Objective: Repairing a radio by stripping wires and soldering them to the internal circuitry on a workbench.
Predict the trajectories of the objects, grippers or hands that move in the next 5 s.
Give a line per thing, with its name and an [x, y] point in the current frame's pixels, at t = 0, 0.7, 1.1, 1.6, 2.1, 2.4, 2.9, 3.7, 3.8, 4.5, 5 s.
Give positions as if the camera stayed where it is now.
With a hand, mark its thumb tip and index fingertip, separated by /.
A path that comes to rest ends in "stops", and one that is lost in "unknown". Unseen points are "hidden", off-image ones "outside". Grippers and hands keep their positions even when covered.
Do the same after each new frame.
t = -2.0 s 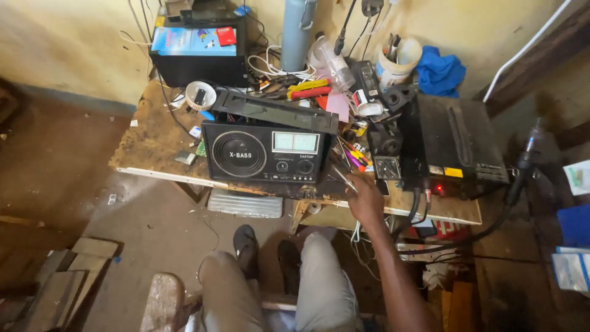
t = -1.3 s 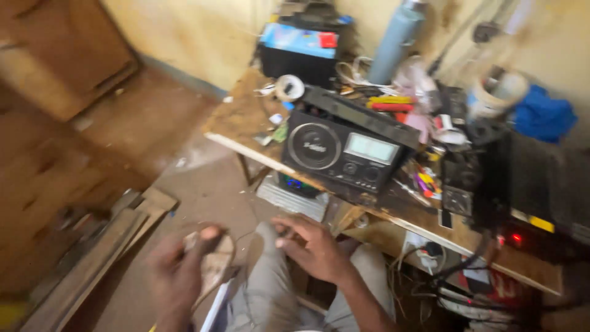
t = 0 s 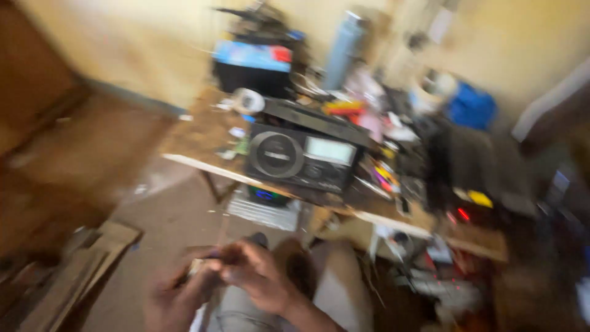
black plug adapter with thin wires: [195, 269] [219, 250] [229, 249] [238, 257] [251, 262] [250, 258] [249, 254] [316, 234] [317, 233] [332, 234] [333, 232]
black-handled soldering iron: hidden hidden hidden hidden hidden hidden [561, 240] [424, 275] [407, 264] [391, 254] [388, 252]
left hand: [218, 265]/[219, 257] [227, 255]/[227, 242] [234, 249]/[231, 244] [253, 260]/[250, 253] [267, 266]/[263, 259] [258, 255]/[259, 256] [254, 258]/[252, 255] [323, 231]/[320, 226] [325, 230]/[321, 226] [340, 232]/[334, 233] [343, 229]/[336, 232]
right hand: [225, 272]/[218, 254] [233, 253]/[233, 244] [259, 252]/[255, 238] [373, 204]/[373, 203] [378, 223]/[376, 220] [461, 253]/[462, 255] [580, 270]/[570, 260] [440, 291]/[443, 285] [413, 270]/[413, 259] [388, 258]/[391, 249] [385, 255]/[388, 247]

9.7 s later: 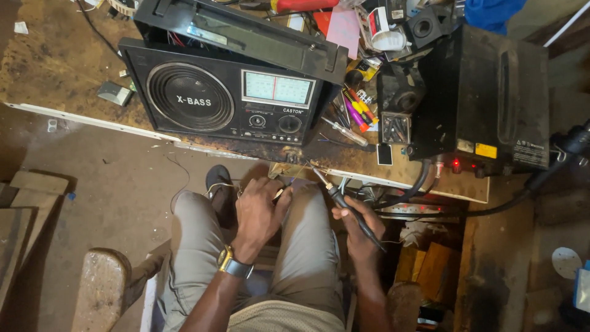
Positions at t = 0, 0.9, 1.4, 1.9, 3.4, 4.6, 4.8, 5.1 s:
black plug adapter with thin wires: [280, 192] [270, 203] [265, 205] [266, 212] [254, 244] [261, 247] stops
metal nail clipper: hidden hidden hidden hidden [325, 189] [322, 193] [321, 194] [324, 201]
left hand: [290, 191]/[282, 190] [287, 198]/[283, 189] [282, 197]/[277, 193] [281, 204]/[279, 200] [275, 241]/[274, 235] [280, 245]/[277, 241] stops
right hand: [343, 210]/[346, 199] [537, 242]/[549, 238] [574, 208]/[566, 197] [447, 197]/[430, 191] [323, 200]/[327, 166] [322, 200]/[324, 187] [323, 200]/[325, 187] [325, 202]/[327, 194]

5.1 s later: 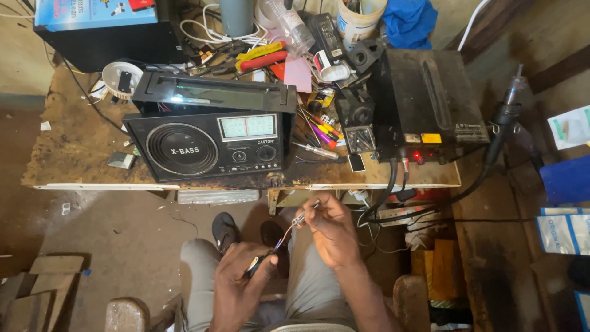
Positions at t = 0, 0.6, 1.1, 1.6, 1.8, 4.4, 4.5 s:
metal nail clipper: [305, 214] [315, 203] [316, 132] hidden hidden hidden hidden
left hand: [275, 259]/[273, 258] [270, 257]/[270, 262] [264, 252]/[265, 254] [266, 251]/[268, 255] [269, 257]/[269, 262] unknown
right hand: [305, 214]/[307, 207] [313, 204]/[315, 197] [312, 143]/[316, 128] [298, 185]/[296, 184] [287, 229]/[281, 219] unknown

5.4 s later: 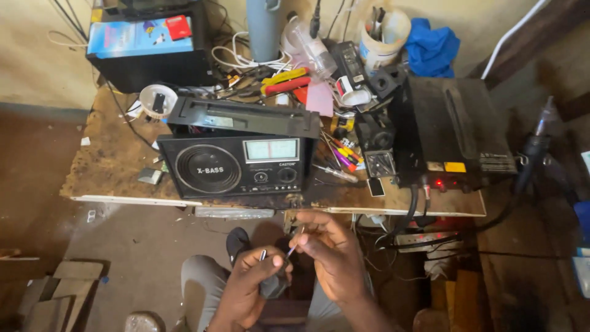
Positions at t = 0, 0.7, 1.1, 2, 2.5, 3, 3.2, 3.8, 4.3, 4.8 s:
black plug adapter with thin wires: [273, 280] [280, 281] [283, 282] [277, 261] [282, 263] [296, 272] [298, 275] [304, 278] hidden hidden
black-handled soldering iron: hidden hidden hidden hidden hidden [429, 250] [345, 236] [309, 257] [283, 236] [265, 242]
left hand: [282, 256]/[286, 268] [288, 257]/[293, 268] [291, 260]/[296, 271] [284, 251]/[284, 254] [291, 251]/[291, 261] [309, 261]/[300, 269] [313, 270]/[306, 276] [330, 271]/[326, 269] [293, 261]/[291, 257] [283, 260]/[278, 262]
right hand: [301, 238]/[299, 218] [314, 243]/[313, 235] [315, 244]/[317, 238] [548, 209]/[536, 210] [566, 237]/[574, 227] [459, 273]/[450, 261] [369, 267]/[366, 249] [328, 289]/[320, 271] [430, 302]/[427, 301] [525, 298]/[529, 294]

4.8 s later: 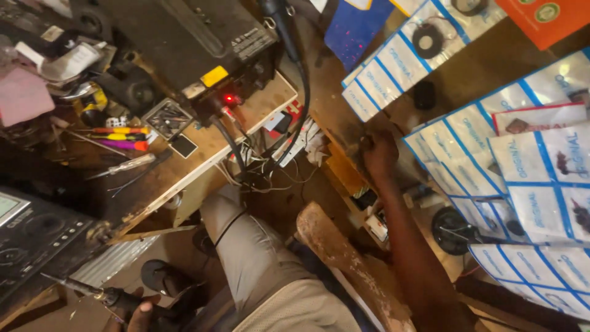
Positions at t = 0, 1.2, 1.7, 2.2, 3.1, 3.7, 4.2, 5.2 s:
black-handled soldering iron: [115, 298] [178, 230] [133, 254] [150, 258] [163, 258] [170, 257] stops
left hand: [150, 295]/[155, 295] [188, 243]/[185, 239] [146, 265]/[148, 257] [164, 271]/[167, 282] [174, 265]/[182, 282] [179, 262]/[185, 278] [177, 262]/[183, 271] [179, 263]/[187, 277]

